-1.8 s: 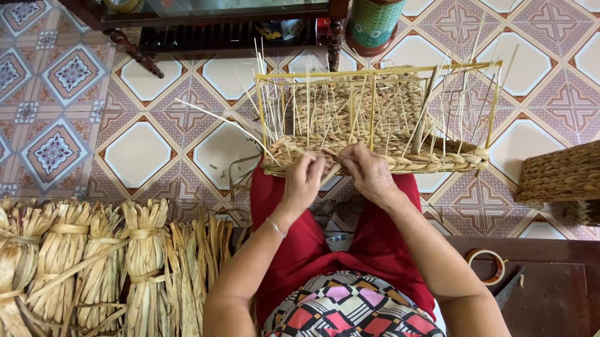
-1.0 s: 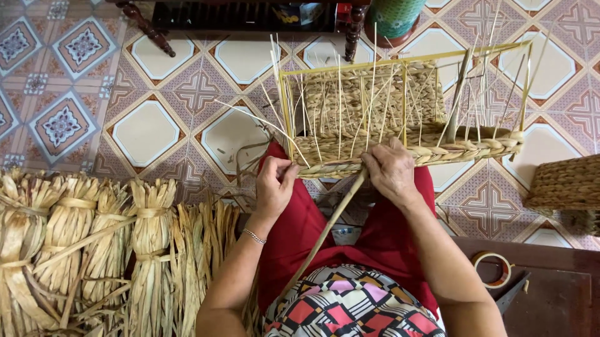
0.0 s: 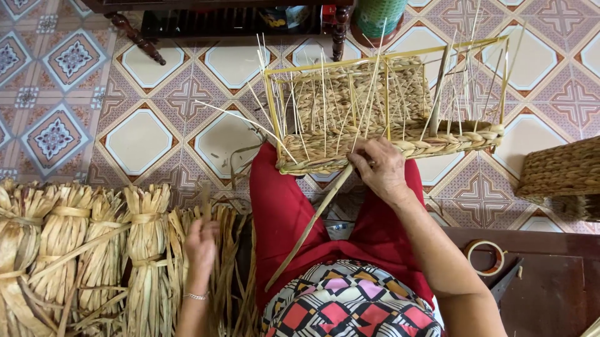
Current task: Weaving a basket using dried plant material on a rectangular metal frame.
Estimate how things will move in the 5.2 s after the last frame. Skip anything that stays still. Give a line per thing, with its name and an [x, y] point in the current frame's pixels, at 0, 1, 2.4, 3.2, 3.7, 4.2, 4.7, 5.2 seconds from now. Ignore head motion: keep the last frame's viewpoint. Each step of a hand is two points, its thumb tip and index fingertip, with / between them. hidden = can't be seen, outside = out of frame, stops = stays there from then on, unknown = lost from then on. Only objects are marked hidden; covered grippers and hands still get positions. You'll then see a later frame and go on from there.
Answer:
greenish dried plant strand: [311, 225] [314, 225] [267, 209] [308, 190] [290, 201] [278, 207] [276, 206] [262, 217]
tan dried plant strand: [204, 211] [272, 181] [281, 117] [246, 182] [294, 181] [270, 193] [274, 192] [262, 195]
long golden dried plant strand: hidden hidden hidden hidden hidden [199, 220] [202, 187] [251, 198]
left hand: [209, 225]/[210, 220] [348, 165]/[344, 154] [330, 154]/[330, 158] [294, 165]/[295, 156] [286, 185]/[285, 193] [205, 227]/[204, 228] [199, 187]/[208, 183] [334, 166]/[330, 158]
right hand: [351, 155]/[355, 148] [357, 169]/[363, 165] [351, 156]/[351, 148] [334, 164]/[337, 158] [342, 148]/[348, 152] [341, 150]/[345, 148] [339, 155]/[345, 150] [350, 173]/[345, 167]

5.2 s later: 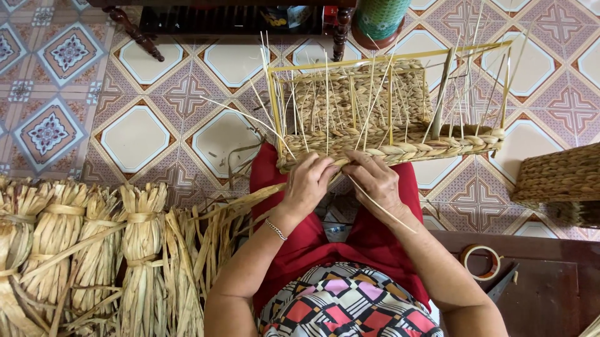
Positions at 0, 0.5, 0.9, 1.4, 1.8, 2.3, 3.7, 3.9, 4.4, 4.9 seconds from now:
tan dried plant strand: [262, 195] [253, 175] [252, 177] [226, 189] [240, 187] hidden hidden hidden hidden hidden
long golden dried plant strand: [251, 198] [251, 150] [260, 161] [235, 165] [244, 167] [310, 193] [240, 209] [238, 156] [250, 172] [230, 159]
left hand: [336, 168]/[332, 160] [332, 159]/[332, 156] [312, 189]/[307, 181] [293, 146]/[298, 139] [322, 151]/[320, 139] [311, 163]/[320, 166] [294, 176]/[290, 175] [308, 156]/[304, 155] [317, 149]/[310, 150] [300, 169]/[288, 150]
right hand: [352, 175]/[347, 169] [347, 152]/[352, 149] [339, 148]/[338, 143] [335, 168]/[331, 154] [340, 160]/[343, 155] [335, 159]/[334, 153] [328, 163]/[320, 149] [327, 165]/[322, 156] [331, 155]/[332, 153] [324, 167]/[320, 157]

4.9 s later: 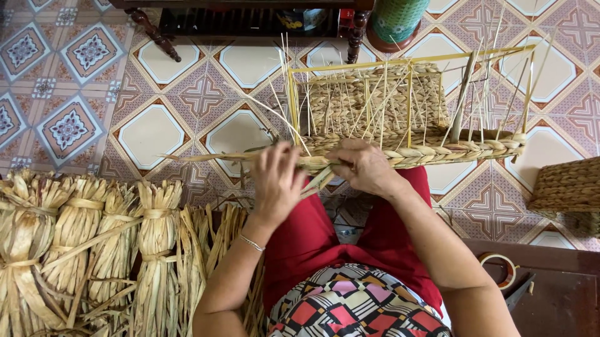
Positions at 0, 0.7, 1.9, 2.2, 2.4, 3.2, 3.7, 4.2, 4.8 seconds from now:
long golden dried plant strand: [239, 156] [257, 181] [278, 130] [257, 165] [250, 166] [264, 166] [278, 74] [334, 87] [336, 89]
left hand: [308, 167]/[297, 148] [303, 179]/[296, 177] [285, 144]/[299, 145] [309, 172]/[306, 146] [301, 161]/[293, 138] [277, 182]/[274, 181] [302, 148]/[299, 136] [299, 141]/[299, 125] [255, 158]/[266, 173]
right hand: [333, 166]/[328, 156] [328, 147]/[338, 133] [329, 155]/[326, 152] [328, 155]/[325, 155] [319, 166]/[318, 156] [314, 150]/[314, 147] [321, 144]/[324, 137] [311, 157]/[309, 157] [302, 144]/[312, 147]

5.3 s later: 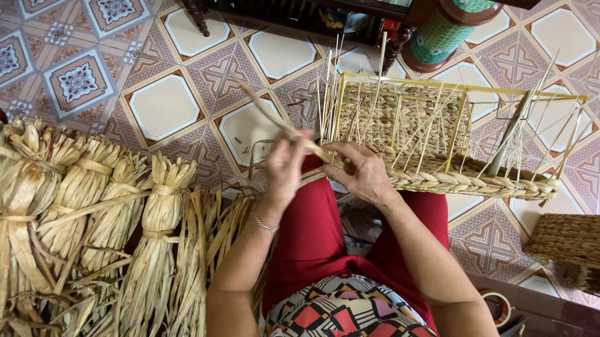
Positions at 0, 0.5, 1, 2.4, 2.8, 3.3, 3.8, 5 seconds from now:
broad tapered dried plant strand: [286, 126] [385, 106] [381, 119] [322, 93] [346, 96] [372, 109] [400, 130] [374, 176]
left hand: [303, 140]/[309, 134] [334, 181]/[314, 153] [320, 151]/[318, 147] [336, 161]/[334, 160] [341, 162]/[333, 158] [349, 156]/[347, 151] [346, 167]/[353, 156] [340, 154]/[346, 153]
right hand: [329, 162]/[331, 147] [342, 149]/[344, 146] [346, 157]/[345, 154] [359, 164]/[364, 160] [382, 206]/[392, 204] [403, 219]/[398, 213] [394, 165]/[392, 152] [389, 187]/[393, 173]

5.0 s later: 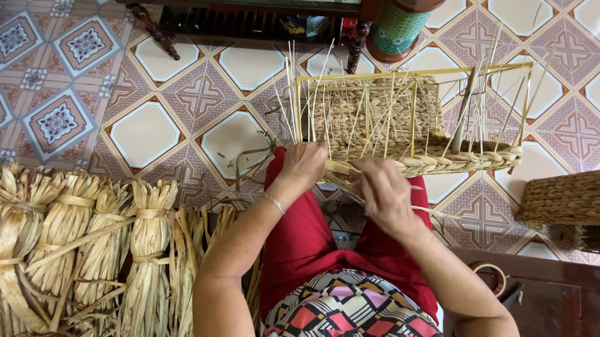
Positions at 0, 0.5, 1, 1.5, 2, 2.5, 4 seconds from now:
broad tapered dried plant strand: [345, 168] [359, 169] [370, 197] [360, 192] [356, 188] [350, 156] [359, 170]
left hand: [313, 152]/[318, 151] [321, 172]/[336, 155] [335, 167]/[340, 153] [324, 159]/[320, 163] [327, 147]/[339, 136] [338, 181]/[345, 166] [339, 154]/[348, 150]
right hand: [355, 177]/[355, 162] [359, 174]/[348, 161] [357, 155]/[365, 160] [347, 159]/[363, 160] [358, 197]/[372, 180] [358, 157]/[362, 149] [370, 177]/[369, 169]

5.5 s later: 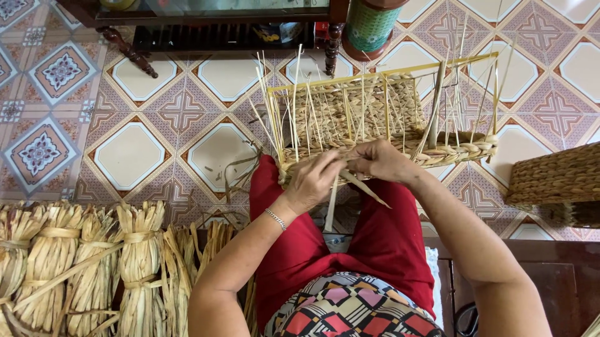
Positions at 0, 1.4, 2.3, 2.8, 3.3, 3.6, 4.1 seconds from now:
partly woven basket on yellow metal frame: [386, 120] [374, 126] [376, 125] [374, 127] [375, 124] [377, 121] [376, 117]
broad tapered dried plant strand: [362, 186] [338, 173] hidden hidden hidden [361, 172] [352, 181]
pale yellow dried plant strand: hidden hidden [196, 246] [209, 238] [337, 186] [418, 186] [337, 157]
left hand: [338, 168]/[342, 164] [308, 144]/[303, 123] [204, 247]/[196, 248] [216, 239]/[213, 239] [332, 194]/[327, 186] [322, 160]/[319, 156] [320, 164]/[319, 168]
right hand: [351, 164]/[350, 167] [340, 180]/[338, 169] [353, 166]/[350, 162] [351, 171]/[349, 163] [336, 199]/[338, 188] [488, 133]/[485, 132] [360, 160]/[362, 157]

